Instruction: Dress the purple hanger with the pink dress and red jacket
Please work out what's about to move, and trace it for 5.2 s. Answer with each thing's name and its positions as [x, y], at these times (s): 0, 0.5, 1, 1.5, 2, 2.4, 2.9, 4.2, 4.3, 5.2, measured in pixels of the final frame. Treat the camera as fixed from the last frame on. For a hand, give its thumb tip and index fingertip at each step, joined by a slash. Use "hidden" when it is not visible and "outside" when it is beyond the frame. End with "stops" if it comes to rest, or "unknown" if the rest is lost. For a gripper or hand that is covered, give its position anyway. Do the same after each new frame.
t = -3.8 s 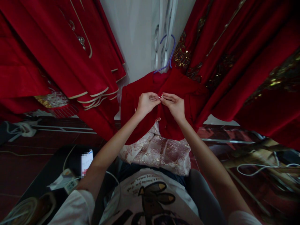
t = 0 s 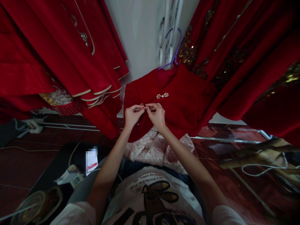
left hand: [144, 109]/[144, 107] [140, 117]/[138, 116] [148, 131]/[148, 125] [148, 129]/[147, 126] [148, 127]/[148, 125] [146, 127]/[145, 123] [149, 128]/[148, 125] [145, 109]/[146, 106] [145, 109]/[146, 107] [165, 98]/[164, 96]
right hand: [148, 107]/[146, 105] [157, 114]/[155, 113] [158, 128]/[158, 123] [150, 126]/[149, 124] [151, 125]/[149, 124] [155, 123]/[153, 122] [153, 127]/[154, 125] [158, 130]/[159, 128] [159, 130]/[160, 128] [168, 135]/[166, 133]

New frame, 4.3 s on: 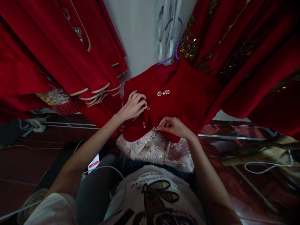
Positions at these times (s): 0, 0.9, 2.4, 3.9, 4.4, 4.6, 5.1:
red jacket: [165, 100] [168, 102] [170, 82] [203, 140] stops
pink brocade dress: [157, 150] [157, 150] [157, 150] [161, 129] [160, 133] [161, 132] [162, 132]
left hand: [145, 107]/[146, 106] [166, 96]/[164, 93] [142, 93]/[141, 96] [130, 80]/[130, 80] [137, 106]/[137, 106] [152, 103]/[153, 102] [153, 100]/[154, 102]
right hand: [159, 129]/[160, 127] [169, 134]/[167, 132] [179, 87]/[198, 79] [223, 79]/[217, 77] [213, 110]/[210, 107] [213, 107]/[209, 103] [239, 97]/[234, 93]

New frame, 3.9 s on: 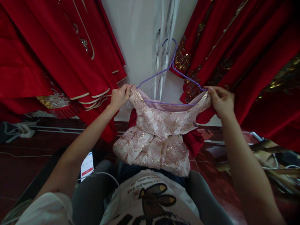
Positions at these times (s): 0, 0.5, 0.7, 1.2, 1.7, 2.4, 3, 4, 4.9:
left hand: [130, 86]/[129, 87] [135, 111]/[135, 111] [150, 108]/[150, 107] [150, 105]/[151, 107] [145, 104]/[145, 107] [152, 107]/[152, 110] [120, 97]/[120, 99] [126, 85]/[125, 87] unknown
right hand: [210, 89]/[205, 87] [204, 115]/[201, 113] [203, 112]/[200, 109] [224, 105]/[220, 100] [225, 107]/[222, 103] [197, 82]/[194, 82] [196, 84]/[198, 87] [196, 84]/[198, 87] [190, 82]/[190, 88]

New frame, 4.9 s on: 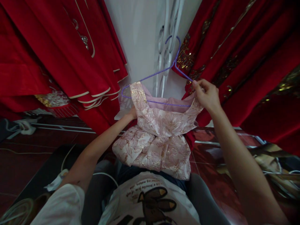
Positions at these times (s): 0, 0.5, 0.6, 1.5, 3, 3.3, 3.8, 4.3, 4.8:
red jacket: hidden hidden [190, 139] [131, 121] [145, 105] [144, 106] [152, 99] [162, 100] [163, 99]
pink brocade dress: [157, 135] [160, 135] [160, 136] [158, 137] [161, 156] stops
right hand: [194, 83]/[193, 89] [195, 83]/[194, 89] [194, 82]/[194, 89] [194, 83]/[193, 89] [166, 83]/[171, 86] [172, 96]/[174, 92] [213, 89]/[211, 83] [185, 92]/[188, 87] [170, 98]/[170, 91]

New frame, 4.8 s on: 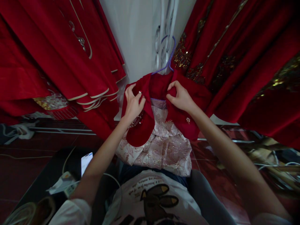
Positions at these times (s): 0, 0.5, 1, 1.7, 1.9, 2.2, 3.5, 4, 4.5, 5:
red jacket: [162, 97] [165, 103] [165, 105] [164, 105] [164, 105] [164, 106] [165, 106] [165, 106] [164, 105] [163, 102]
left hand: [144, 97]/[145, 97] [158, 105]/[157, 107] [158, 98]/[157, 97] [159, 102]/[159, 99] [160, 101]/[160, 99] [163, 103]/[161, 101] [163, 103]/[163, 103] [164, 103]/[164, 104] [148, 103]/[149, 104] [142, 116]/[139, 112]
right hand: [168, 96]/[169, 89] [168, 100]/[169, 93] [166, 103]/[167, 93] [166, 100]/[167, 93] [165, 99]/[167, 93] [166, 100]/[166, 93] [165, 101]/[166, 92] [166, 103]/[165, 92] [164, 122]/[159, 112] [186, 112]/[188, 108]

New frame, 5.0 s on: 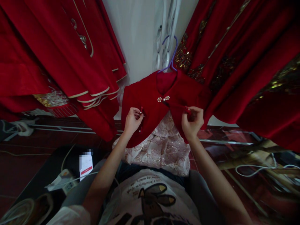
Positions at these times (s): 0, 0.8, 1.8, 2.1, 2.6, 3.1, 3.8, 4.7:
left hand: [142, 115]/[139, 112] [141, 110]/[139, 109] [143, 112]/[143, 109] [145, 112]/[144, 110] [144, 112]/[143, 109] [141, 131]/[140, 129] [145, 131]/[143, 129] [138, 127]/[138, 126]
right hand: [186, 112]/[188, 109] [146, 116]/[144, 109] [145, 110]/[146, 108] [147, 110]/[146, 108] [146, 109]/[146, 109] [157, 129]/[158, 124] [147, 129]/[146, 127] [156, 123]/[154, 123]

